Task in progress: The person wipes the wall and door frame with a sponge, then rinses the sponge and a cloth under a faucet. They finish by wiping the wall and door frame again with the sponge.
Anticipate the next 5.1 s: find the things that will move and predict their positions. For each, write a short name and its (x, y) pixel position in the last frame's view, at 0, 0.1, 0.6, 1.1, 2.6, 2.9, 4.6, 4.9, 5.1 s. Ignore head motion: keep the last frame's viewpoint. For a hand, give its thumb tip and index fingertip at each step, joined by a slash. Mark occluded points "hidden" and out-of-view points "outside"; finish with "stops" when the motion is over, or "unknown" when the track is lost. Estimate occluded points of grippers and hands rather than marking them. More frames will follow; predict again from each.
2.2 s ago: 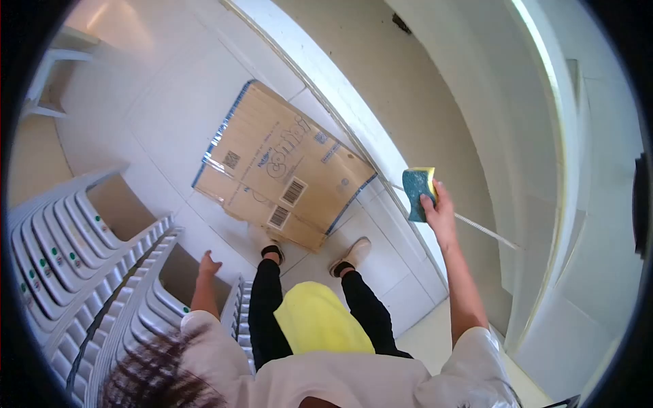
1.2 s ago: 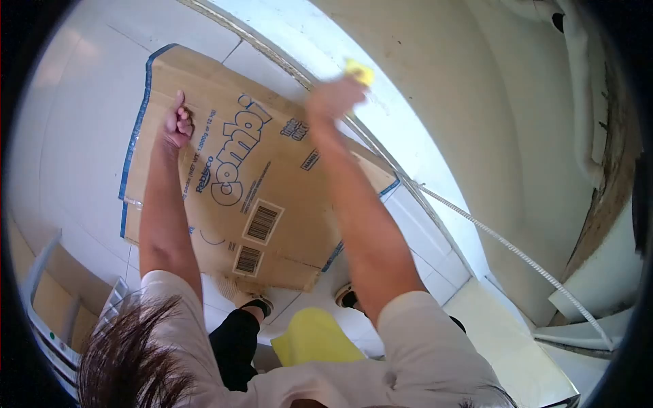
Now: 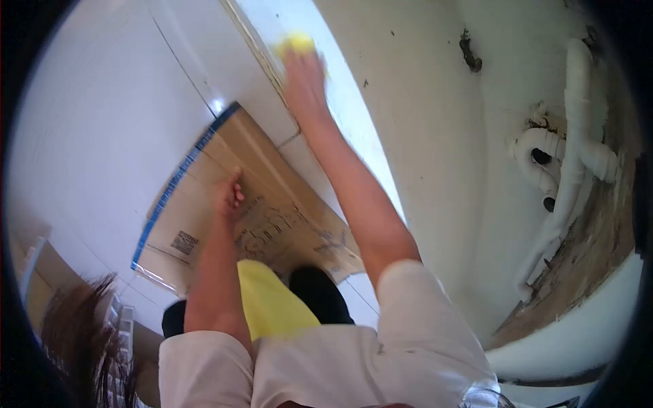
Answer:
yellow and green sponge: (297, 48) (336, 101) (418, 244) (447, 170) (410, 204) (446, 70) (470, 116) (431, 8) (472, 96)
left hand: (239, 166)/(237, 181) (239, 167)/(236, 183) (241, 167)/(236, 185) (241, 171)/(240, 181) (243, 167)/(242, 179) (245, 167)/(243, 183) (243, 172)/(243, 166) (246, 171)/(247, 165) (241, 176)/(241, 171)
right hand: (296, 70)/(288, 51) (263, 25)/(270, 17) (402, 234)/(405, 239) (443, 171)/(444, 166) (387, 198)/(389, 204) (438, 87)/(444, 78) (451, 106)/(456, 111) (431, 10)/(436, 2) (466, 105)/(476, 95)

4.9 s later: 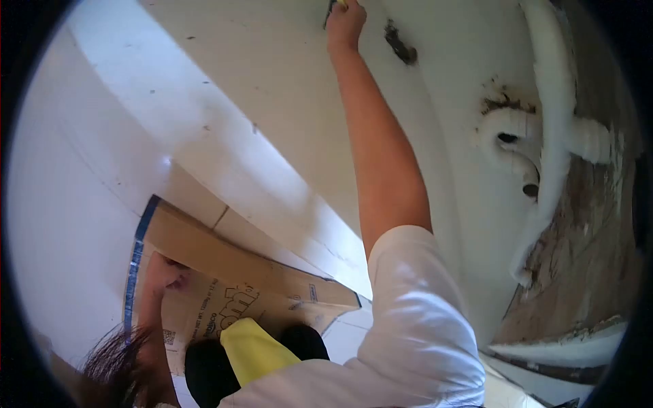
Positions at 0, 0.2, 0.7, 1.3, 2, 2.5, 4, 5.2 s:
yellow and green sponge: (336, 7) (413, 96) (446, 165) (420, 124) (358, 51) (317, 233) (185, 82) outside
left hand: (187, 265)/(186, 257) (186, 267)/(184, 261) (187, 265)/(184, 258) (185, 265)/(182, 255) (183, 266)/(182, 256) (179, 268)/(179, 273) (179, 268)/(182, 274) (172, 270)/(174, 274)
right hand: (336, 9)/outside (409, 109)/(417, 94) (435, 169)/(441, 165) (434, 142)/(439, 145) (346, 55)/(351, 49) (327, 247)/(327, 233) (183, 97)/(192, 99) outside

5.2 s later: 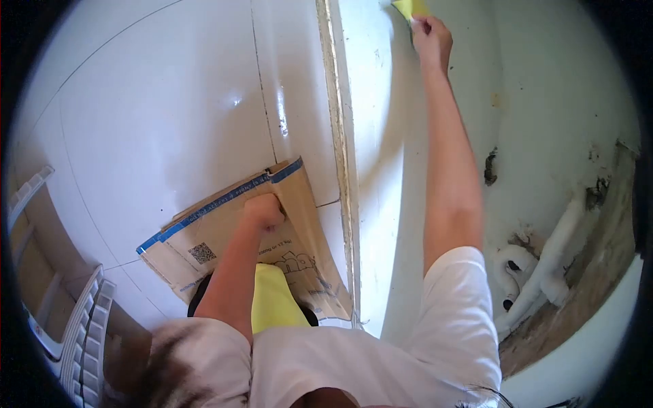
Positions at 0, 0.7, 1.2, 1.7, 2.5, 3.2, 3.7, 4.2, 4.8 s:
yellow and green sponge: (411, 10) outside (382, 291) (463, 132) (404, 248) (369, 299) (377, 161) (399, 239) (409, 286)
left hand: (274, 215)/(272, 219) (277, 215)/(274, 218) (281, 216)/(278, 217) (282, 214)/(277, 215) (284, 218)/(284, 215) (288, 219)/(287, 213) (277, 216)/(276, 219) unknown
right hand: (412, 17)/(414, 19) outside (389, 288)/(388, 288) (483, 114)/(483, 107) (420, 138)/(425, 126) (365, 304)/(368, 300) (372, 175)/(376, 165) unknown

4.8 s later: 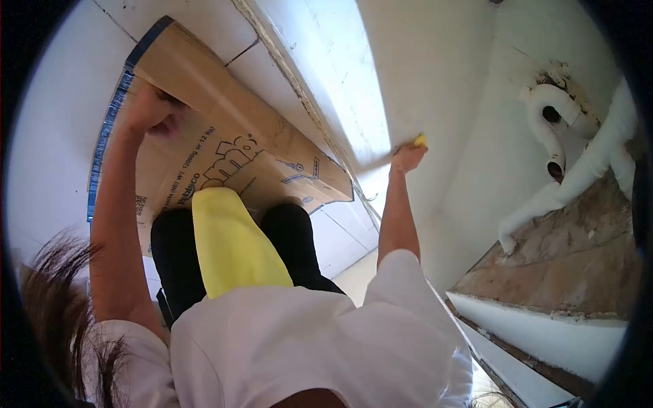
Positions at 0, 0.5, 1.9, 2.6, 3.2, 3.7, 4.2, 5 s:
yellow and green sponge: (418, 142) (411, 156) outside hidden hidden hidden hidden hidden
left hand: (182, 105)/(180, 97) (181, 103)/(177, 104) (159, 115)/(157, 124) unknown
right hand: (410, 144)/(412, 147) (412, 150)/(414, 152) (278, 21)/(278, 8) unknown

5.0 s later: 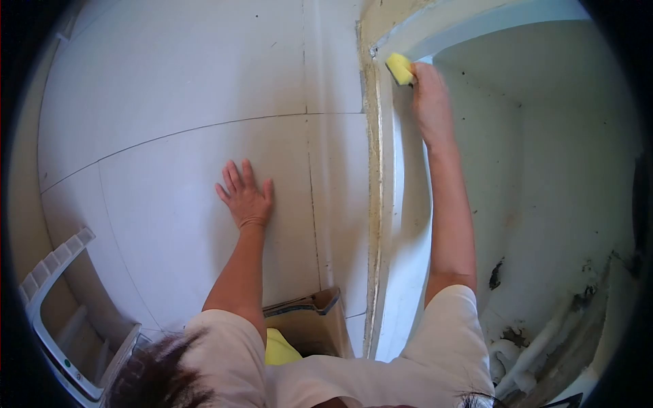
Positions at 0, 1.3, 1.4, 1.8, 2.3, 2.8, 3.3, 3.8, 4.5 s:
yellow and green sponge: (401, 69) (374, 129) (375, 200) (387, 195) (419, 144) (425, 120) (410, 78) (418, 83) (451, 67)
right hand: (417, 83)/(414, 75) (372, 145)/(369, 137) (377, 216)/(373, 209) (404, 200)/(400, 183) (441, 162)/(439, 155) (427, 136)/(423, 113) (417, 81)/(419, 69) (429, 97)/(426, 76) (448, 79)/(449, 68)

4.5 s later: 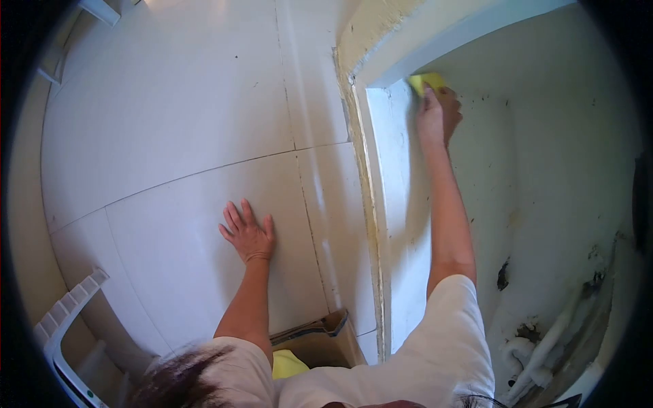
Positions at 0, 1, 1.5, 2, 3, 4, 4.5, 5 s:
yellow and green sponge: (428, 85) (392, 178) (397, 265) (469, 242) (507, 223) (429, 333) (431, 326) (420, 326)
right hand: (426, 97)/(426, 86) (406, 176)/(402, 163) (404, 259)/(405, 251) (474, 241)/(484, 229) (492, 222)/(504, 222) (429, 342)/(433, 334) (427, 332)/(430, 325) unknown

